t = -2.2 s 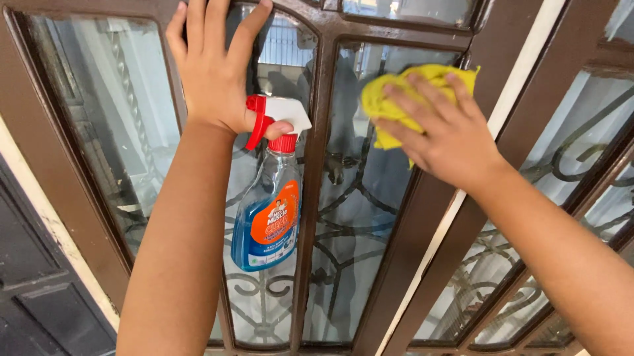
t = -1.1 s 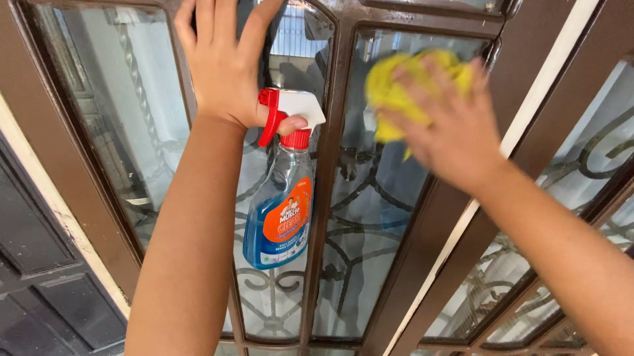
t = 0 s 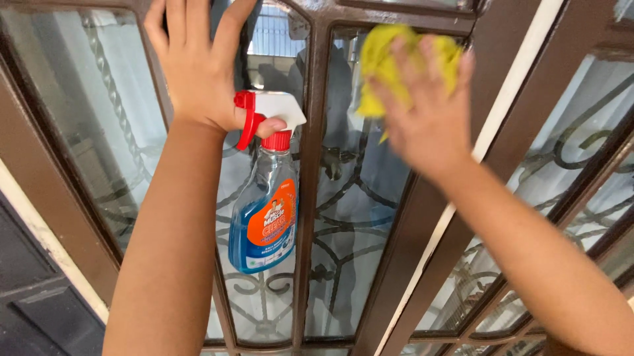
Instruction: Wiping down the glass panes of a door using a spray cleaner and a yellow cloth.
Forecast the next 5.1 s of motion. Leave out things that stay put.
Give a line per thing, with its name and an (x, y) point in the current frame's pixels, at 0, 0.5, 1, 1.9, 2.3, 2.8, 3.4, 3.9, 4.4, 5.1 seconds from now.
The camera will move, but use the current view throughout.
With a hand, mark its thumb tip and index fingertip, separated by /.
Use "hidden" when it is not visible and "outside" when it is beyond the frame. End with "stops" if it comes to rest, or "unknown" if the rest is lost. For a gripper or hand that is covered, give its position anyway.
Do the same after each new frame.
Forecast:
yellow cleaning cloth: (406, 71) (372, 88) (392, 65) (418, 66) (405, 86) (407, 79) (406, 95) (401, 104) (395, 119) (354, 177)
right hand: (379, 119)/(359, 83) (374, 119)/(342, 85) (372, 110)/(348, 73) (395, 109)/(389, 71) (388, 130)/(381, 84) (386, 119)/(385, 77) (386, 136)/(390, 88) (383, 142)/(382, 96) (376, 158)/(378, 114) (344, 188)/(335, 162)

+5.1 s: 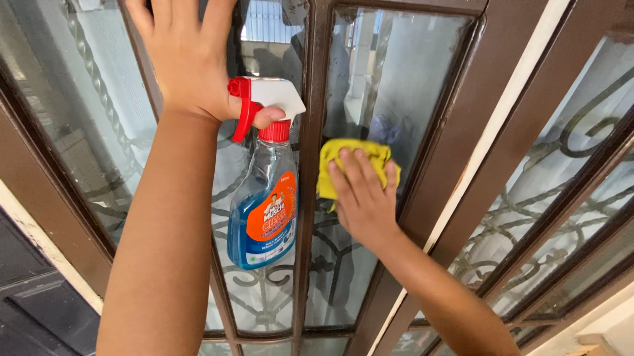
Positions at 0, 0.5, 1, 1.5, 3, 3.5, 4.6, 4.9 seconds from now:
yellow cleaning cloth: (357, 170) (368, 162) (365, 130) (369, 146) (353, 180) (348, 178) (364, 158) (352, 199)
spray bottle of blue glass cleaner: (266, 184) (266, 184) (265, 184) (264, 185) (262, 185) (258, 186) (252, 186) (258, 184)
left hand: (293, 114)/outside (281, 107)/outside (288, 111)/outside stops
right hand: (346, 181)/(338, 156) (354, 185)/(345, 153) (346, 168)/(340, 129) (348, 177)/(349, 140) (341, 199)/(340, 164) (337, 197)/(336, 165) (348, 192)/(340, 159) (343, 211)/(333, 191)

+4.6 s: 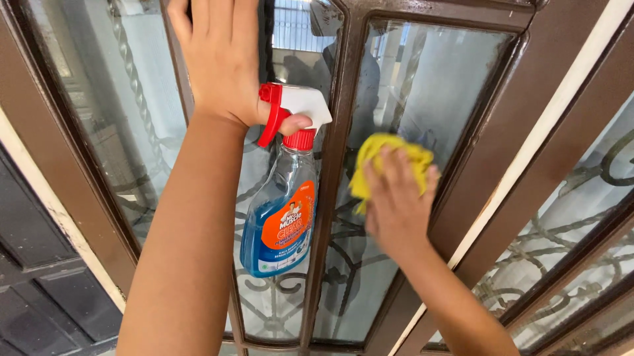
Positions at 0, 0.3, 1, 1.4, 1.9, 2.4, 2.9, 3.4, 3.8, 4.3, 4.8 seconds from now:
yellow cleaning cloth: (390, 169) (375, 210) (387, 198) (399, 143) (407, 134) (417, 146) (422, 144) (429, 137) (444, 96) (461, 69) (446, 96)
spray bottle of blue glass cleaner: (283, 191) (289, 190) (292, 188) (290, 194) (290, 197) (291, 194) (298, 194) stops
left hand: (326, 122)/outside (325, 120)/outside (326, 121)/outside (327, 122)/outside (325, 122)/outside (330, 125)/outside (340, 123)/outside (333, 123)/(274, 1) (330, 124)/(274, 2) (336, 124)/(282, 5) (337, 130)/(285, 6)
right hand: (371, 203)/(366, 168) (364, 221)/(357, 200) (364, 212)/(372, 183) (373, 158)/(385, 129) (364, 167)/(369, 138) (365, 165)/(381, 149) (372, 156)/(389, 144) (381, 149)/(395, 140) (395, 110)/(408, 98) (401, 84)/(419, 74) (402, 104)/(418, 97)

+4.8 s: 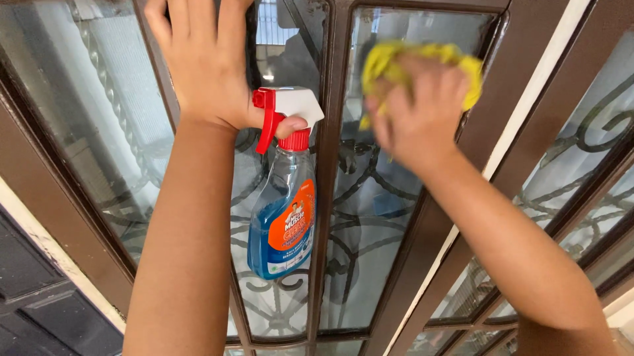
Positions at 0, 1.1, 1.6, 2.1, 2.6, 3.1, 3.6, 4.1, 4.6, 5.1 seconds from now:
yellow cleaning cloth: (420, 79) (433, 70) (453, 50) (410, 119) (404, 141) (402, 154) (366, 222) (377, 218) (379, 215) (389, 212)
right hand: (377, 91)/(392, 83) (398, 74)/(406, 64) (412, 67)/(425, 57) (376, 136)/(379, 133) (369, 171)/(365, 149) (373, 195)/(365, 163) (365, 239)/(352, 217) (357, 229)/(355, 210) (357, 224)/(355, 206) (367, 229)/(368, 206)

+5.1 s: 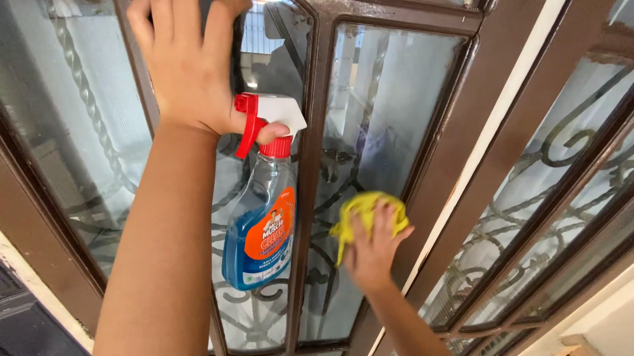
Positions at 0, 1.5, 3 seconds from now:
yellow cleaning cloth: (371, 220) (361, 187) (366, 220)
right hand: (350, 237)/(350, 214) (324, 212)/(326, 186) (348, 238)/(343, 217)

